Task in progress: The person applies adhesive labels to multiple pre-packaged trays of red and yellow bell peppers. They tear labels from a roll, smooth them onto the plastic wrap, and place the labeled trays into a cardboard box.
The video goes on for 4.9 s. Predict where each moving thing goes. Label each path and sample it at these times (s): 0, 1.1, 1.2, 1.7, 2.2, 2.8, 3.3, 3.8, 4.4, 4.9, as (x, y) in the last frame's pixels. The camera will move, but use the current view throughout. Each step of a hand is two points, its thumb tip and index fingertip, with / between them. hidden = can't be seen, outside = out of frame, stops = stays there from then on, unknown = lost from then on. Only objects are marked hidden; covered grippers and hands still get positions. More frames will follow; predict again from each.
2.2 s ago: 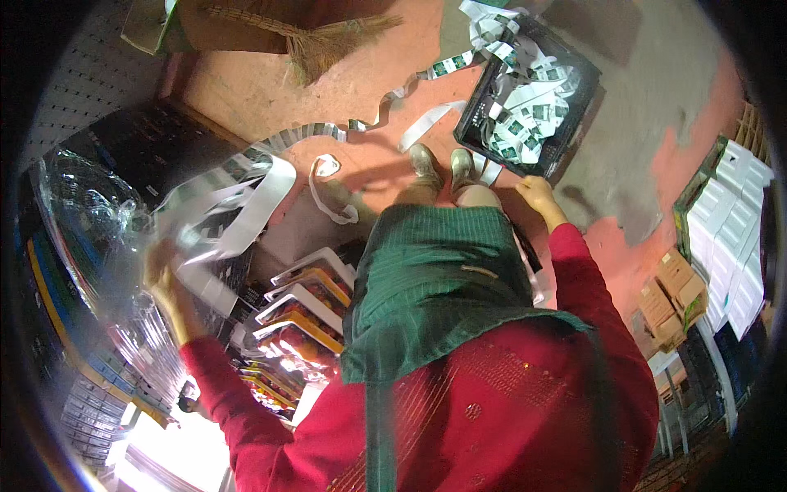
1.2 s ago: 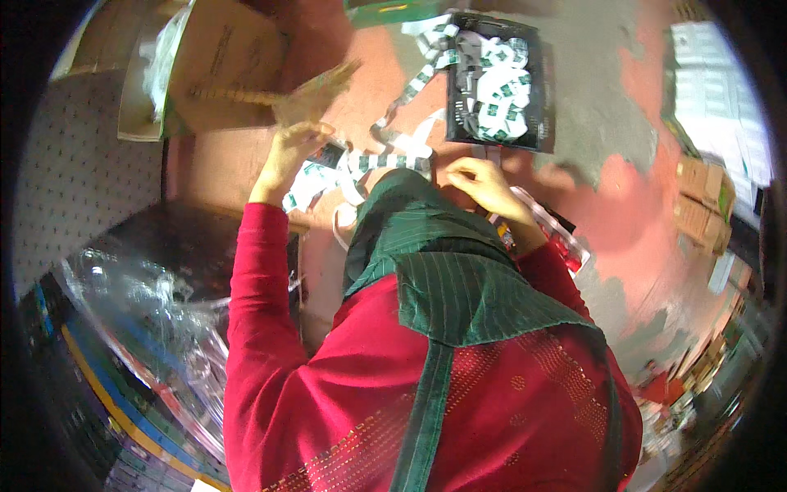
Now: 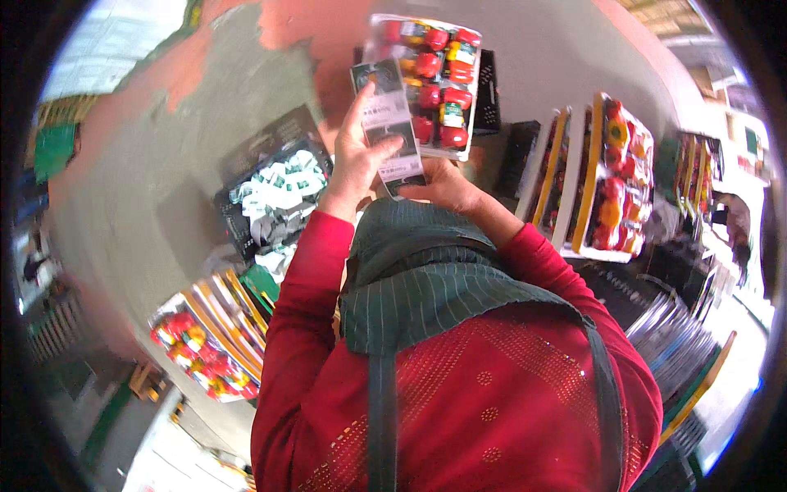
long strip of adhesive labels: (389, 129) (594, 195) (597, 196) (610, 183) (606, 166) (571, 131) (576, 135) (579, 138) (589, 135) (602, 132)
green and white label sticker: hidden hidden hidden hidden (613, 160) (657, 165) (641, 154) (632, 147) (629, 145) (645, 146)
left hand: (401, 142)/(375, 87) (599, 181)/(604, 179) (603, 182)/(607, 181) (617, 173)/(616, 172) (607, 147)/(607, 155) (560, 103)/(565, 105) (569, 119)/(572, 121) (574, 121)/(576, 123) (588, 127)/(584, 110) (602, 131)/(602, 124)
right hand: (402, 194)/(392, 176) (603, 183)/(603, 178) (607, 184)/(604, 180) (625, 178)/(615, 175) (615, 171)/(623, 169) (662, 181)/(665, 181) (647, 162)/(648, 161) (637, 152)/(638, 153) (637, 144)/(638, 146) (603, 142)/(600, 148)

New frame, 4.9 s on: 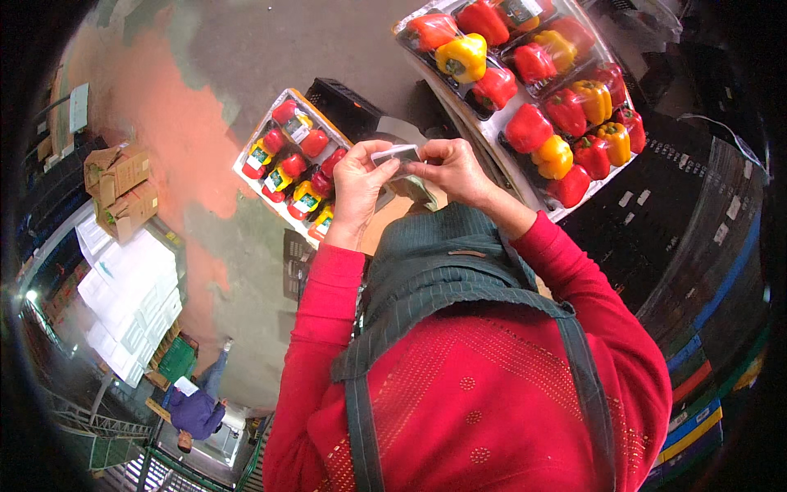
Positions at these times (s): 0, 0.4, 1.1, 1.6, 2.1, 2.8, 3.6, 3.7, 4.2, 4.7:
long strip of adhesive labels: (398, 156) (403, 159) (380, 124) (388, 132) (393, 125) (374, 149) (382, 249) (370, 260) (373, 196) (445, 209)
green and white label sticker: hidden (404, 154) (559, 88) (552, 50) (557, 49) stops
green and white label sticker: hidden hidden hidden hidden hidden hidden (390, 302) (446, 268) (593, 167) (604, 118)
left hand: (394, 160)/(389, 146) (406, 163)/(405, 158) (353, 133)/(347, 104) (368, 144)/(365, 123) (370, 148)/(366, 128) (377, 164)/(369, 145) (347, 243)/(377, 232) (341, 235)/(353, 210) (349, 217)/(349, 190) (428, 225)/(418, 191)
right hand: (410, 169)/(420, 171) (418, 161)/(425, 150) (575, 84)/(579, 76) (559, 47)/(565, 42) (564, 40)/(581, 33) (391, 190)/(397, 176) (405, 277)/(409, 280) (398, 307)/(401, 308) (602, 166)/(608, 157) (608, 122)/(611, 115)

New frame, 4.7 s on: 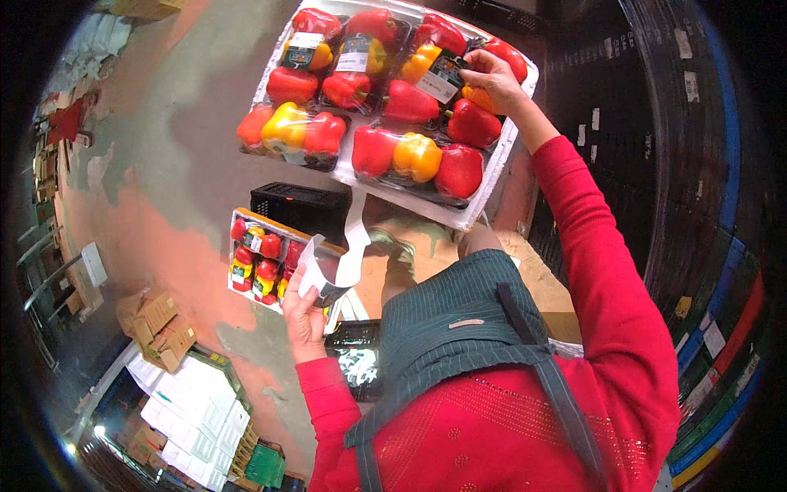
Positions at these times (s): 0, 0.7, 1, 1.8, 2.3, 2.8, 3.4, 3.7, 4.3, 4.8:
long strip of adhesive labels: (332, 268) (339, 261) (338, 255) (334, 252) (322, 245) (311, 250) (326, 235) (337, 233) (353, 234) (340, 237)
green and white label sticker: hidden hidden hidden hidden (315, 266) (307, 273) (495, 174) (513, 100) (498, 93) (495, 91)
left hand: (313, 290)/(303, 264) (321, 276)/(311, 251) (324, 272)/(313, 247) (331, 273)/(317, 250) (324, 261)/(312, 244) (326, 270)/(325, 259) (294, 260)/(280, 236) (300, 249)/(304, 234) (325, 252)/(319, 233) (320, 253)/(309, 235)
right hand: (462, 75)/(463, 65) (452, 66)/(453, 59) (454, 65)/(456, 57) (443, 46)/(444, 42) (345, 268)/(348, 256) (329, 258)/(332, 246) (501, 159)/(506, 146) (516, 98)/(523, 88) (494, 87)/(517, 73) (484, 100)/(487, 97)

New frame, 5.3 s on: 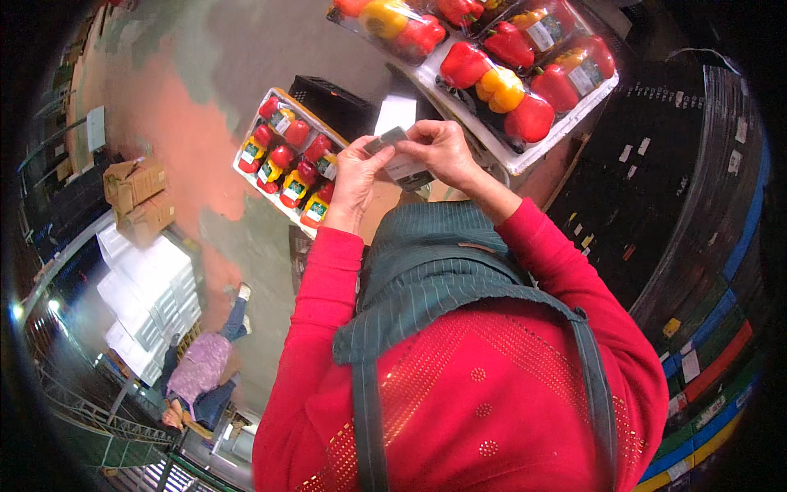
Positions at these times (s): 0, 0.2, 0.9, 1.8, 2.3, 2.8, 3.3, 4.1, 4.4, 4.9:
long strip of adhesive labels: (393, 138) (386, 131) (344, 127) (341, 140) (354, 135) (350, 122) (344, 125) (318, 160) (288, 151) (290, 164)
green and white label sticker: (386, 140) (391, 139) (518, 85) (510, 75) (506, 70) (513, 79) (519, 87) stops
green and white label sticker: hidden hidden hidden hidden hidden hidden (338, 131) (389, 31) (404, 7) (395, 20)
left hand: (391, 147)/(387, 137) (386, 155)/(387, 147) (320, 144)/(305, 126) (326, 152)/(322, 135) (323, 150)/(320, 134) (316, 148)/(308, 131) (330, 143)/(326, 130) (277, 156)/(272, 147) (263, 172)/(253, 157) (259, 189)/(259, 180)
right hand: (400, 146)/(404, 145) (398, 145)/(401, 135) (533, 104)/(536, 104) (520, 87)/(524, 93) (497, 84)/(528, 72) (492, 101)/(533, 89) (341, 146)/(351, 142) (344, 135)/(345, 132) (410, 18)/(413, 20) (381, 36)/(392, 41)

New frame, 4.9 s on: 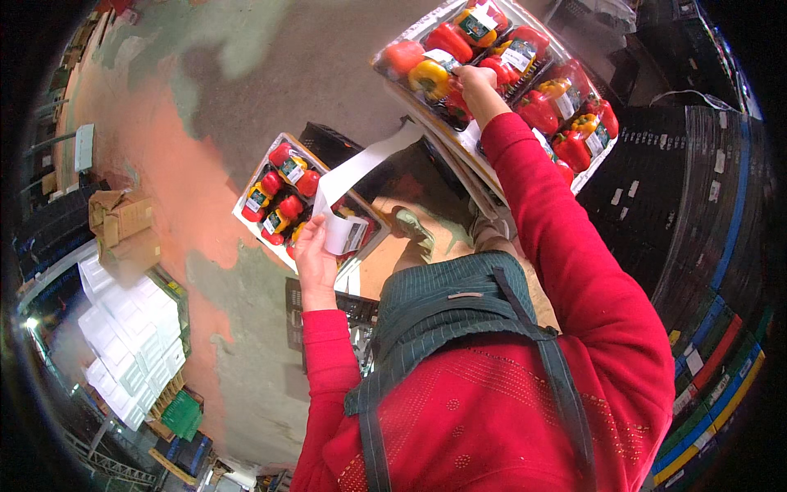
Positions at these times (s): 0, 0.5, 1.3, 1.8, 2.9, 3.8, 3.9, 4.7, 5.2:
long strip of adhesive labels: (338, 203) (329, 209) (342, 227) (341, 230) (357, 186) stops
white foam tray of packaged peppers: (502, 89) (502, 89) (502, 89) (401, 157) (397, 141) (363, 146) (357, 149) (378, 179) (533, 97)
green and white label sticker: (478, 21) (478, 21) (478, 21) (478, 21) (425, 27) (379, 44) (349, 64) hidden hidden
green and white label sticker: (518, 55) (518, 55) (518, 55) (518, 55) (464, 73) (419, 81) (388, 94) (348, 155) (454, 88)
green and white label sticker: (567, 103) (567, 103) (567, 103) (567, 103) (524, 133) (473, 134) (443, 137) (402, 181) (572, 90)
green and white label sticker: (596, 140) (596, 140) (596, 140) (596, 140) (563, 178) (517, 170) (488, 170) (430, 197) (593, 117)
green and white label sticker: (541, 143) (541, 143) (541, 143) (541, 143) (501, 197) (467, 192) (436, 197) (373, 228) (516, 158)
green and white label sticker: (445, 63) (424, 70) (414, 73) (414, 73) (352, 112) (320, 131) (302, 147) (311, 173) (401, 101)
left hand: (319, 228)/(320, 217) (315, 237)/(312, 226) (328, 246)/(326, 235) (326, 243)/(341, 240) (376, 198)/(390, 197) (365, 205)/(387, 199) (345, 215)/(367, 202) (303, 244)/(319, 236) (590, 209)/(580, 214)
right hand: (443, 77)/(451, 83) (410, 71)/(426, 60) (343, 249)/(347, 246) (439, 211)/(442, 205) unknown

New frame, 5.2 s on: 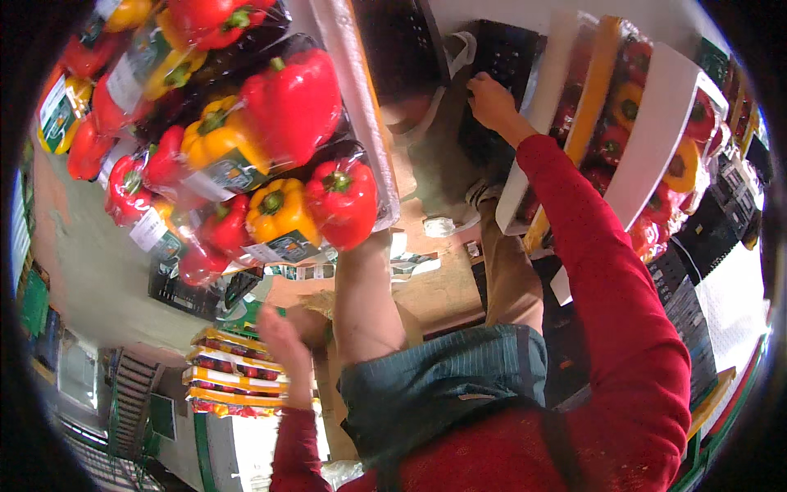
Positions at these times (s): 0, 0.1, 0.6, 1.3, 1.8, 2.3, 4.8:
long strip of adhesive labels: (455, 59) (455, 59) (426, 75) (496, 350) (485, 390) (486, 409) (202, 286)
left hand: (272, 316)/(267, 305) (350, 336)/(333, 320) (366, 322)/(357, 311) (462, 312)/(468, 280) (461, 329)/(462, 310) (434, 342)/(438, 323) (240, 258)/(235, 238)
right hand: (473, 86)/(473, 79) (463, 91)/(460, 81) (404, 116)/(412, 117) (481, 288)/(451, 293) (461, 321)/(469, 321) (471, 366)/(479, 369) (244, 259)/(259, 249)

